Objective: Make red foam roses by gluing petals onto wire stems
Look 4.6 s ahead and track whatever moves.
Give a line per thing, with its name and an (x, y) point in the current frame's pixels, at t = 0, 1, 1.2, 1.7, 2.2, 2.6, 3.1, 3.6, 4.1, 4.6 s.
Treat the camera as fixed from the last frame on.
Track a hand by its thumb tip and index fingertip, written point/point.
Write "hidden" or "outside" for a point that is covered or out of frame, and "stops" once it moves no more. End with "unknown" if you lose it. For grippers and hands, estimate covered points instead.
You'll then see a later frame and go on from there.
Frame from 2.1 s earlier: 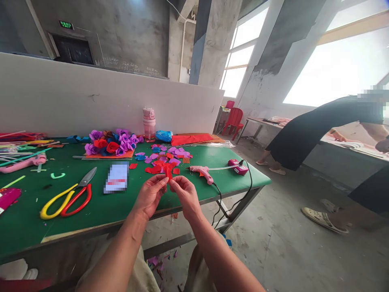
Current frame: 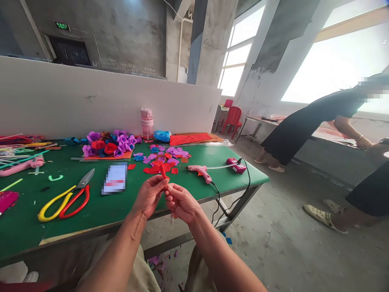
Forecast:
red foam rosebud on wire stem: (163, 174) (174, 178) (172, 177) (167, 174) (168, 173) (165, 174) (162, 178) (164, 178) (166, 177) (167, 176)
left hand: (169, 180)/(168, 183) (176, 188)/(174, 189) (175, 186)/(172, 186) (174, 183)/(168, 185) (174, 185)/(169, 181) (169, 180)/(172, 180) (168, 187)/(170, 188) (169, 186)/(172, 186) (170, 186)/(170, 186) (171, 185)/(176, 183)
right hand: (169, 188)/(169, 190) (175, 175)/(176, 179) (183, 171)/(180, 176) (177, 180)/(175, 185) (170, 190)/(171, 194) (168, 195)/(168, 199) (169, 201)/(169, 205) (170, 198)/(169, 203) (171, 198)/(168, 203) (172, 198)/(172, 202)

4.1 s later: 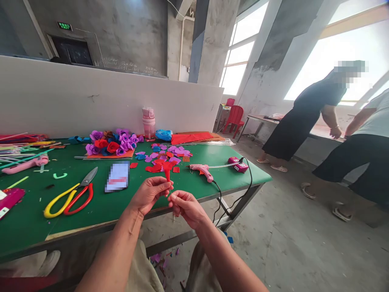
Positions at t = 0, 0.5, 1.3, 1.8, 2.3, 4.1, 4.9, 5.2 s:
red foam rosebud on wire stem: (168, 175) (169, 174) (172, 168) (165, 167) stops
pink hot glue gun: (202, 170) (202, 170) (202, 170) (202, 170) (202, 166) (185, 164) (183, 166) (182, 166)
left hand: (172, 184)/(172, 184) (173, 183)/(178, 181) (169, 179)/(168, 180) (169, 176)/(170, 174) (168, 170)/(167, 169) (168, 171)/(166, 172) stops
right hand: (173, 195)/(170, 200) (174, 196)/(174, 199) (176, 188)/(175, 193) (171, 185)/(169, 190) (203, 166)/(203, 170) (185, 169)/(185, 174) (183, 172)/(181, 174) (183, 172)/(180, 171)

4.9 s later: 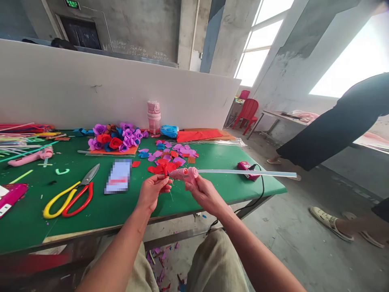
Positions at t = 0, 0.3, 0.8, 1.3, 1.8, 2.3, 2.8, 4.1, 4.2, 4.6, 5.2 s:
pink hot glue gun: (187, 174) (187, 174) (187, 175) (191, 173) (203, 174) (198, 174) (205, 178) stops
right hand: (187, 183)/(185, 182) (187, 182)/(184, 180) (187, 183)/(184, 182) (191, 181)/(189, 185) (203, 173)/(205, 181) (198, 172)/(196, 173) (173, 188)/(168, 181) (170, 185)/(169, 177) (169, 184)/(168, 177) (168, 182)/(167, 178) (181, 178)/(180, 179)

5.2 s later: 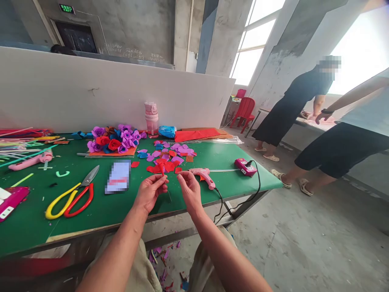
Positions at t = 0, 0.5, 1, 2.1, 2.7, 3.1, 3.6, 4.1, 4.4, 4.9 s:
red foam rosebud on wire stem: (163, 170) (163, 171) (161, 171) (162, 173) (161, 175) (161, 175) (157, 174) (171, 185) (174, 173) (178, 169)
left hand: (167, 178)/(166, 177) (168, 179)/(167, 176) (165, 174)/(166, 176) (165, 176)/(166, 178) (168, 178)/(167, 180) (168, 178)/(166, 180) (163, 177)/(160, 180) (176, 189)/(174, 189) (159, 179)/(159, 179) (178, 176)/(182, 178)
right hand: (179, 176)/(178, 176) (168, 184)/(167, 191) (168, 186)/(167, 193) (169, 186)/(165, 190) (168, 185)/(167, 187) (168, 186)/(167, 188) (188, 200)/(182, 201) (169, 202)/(174, 205) (170, 186)/(173, 191) (177, 179)/(175, 185)

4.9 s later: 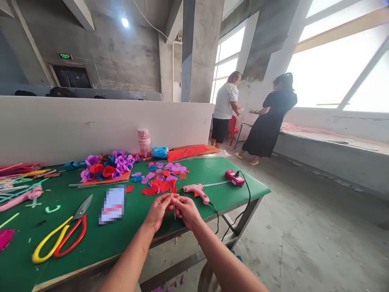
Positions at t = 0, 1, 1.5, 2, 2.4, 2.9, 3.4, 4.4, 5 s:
red foam rosebud on wire stem: (173, 187) (131, 183) (138, 185) (140, 184) (136, 186) (140, 185) (145, 182) (154, 193) (151, 193)
pink hot glue gun: (197, 191) (197, 191) (197, 191) (197, 191) (197, 191) (197, 191) (197, 191) (197, 191) (188, 190)
red foam petal: hidden hidden hidden hidden hidden hidden (155, 186) (161, 203) (157, 203)
left hand: (174, 194)/(178, 196) (137, 188)/(139, 191) (143, 191)/(145, 193) (144, 191)/(145, 193) (140, 193)/(142, 194) (143, 191)/(145, 194) (147, 189)/(149, 194) (161, 197)/(158, 201) (159, 198)/(156, 199)
right hand: (173, 198)/(171, 204) (151, 185)/(154, 190) (225, 245)/(224, 254) unknown

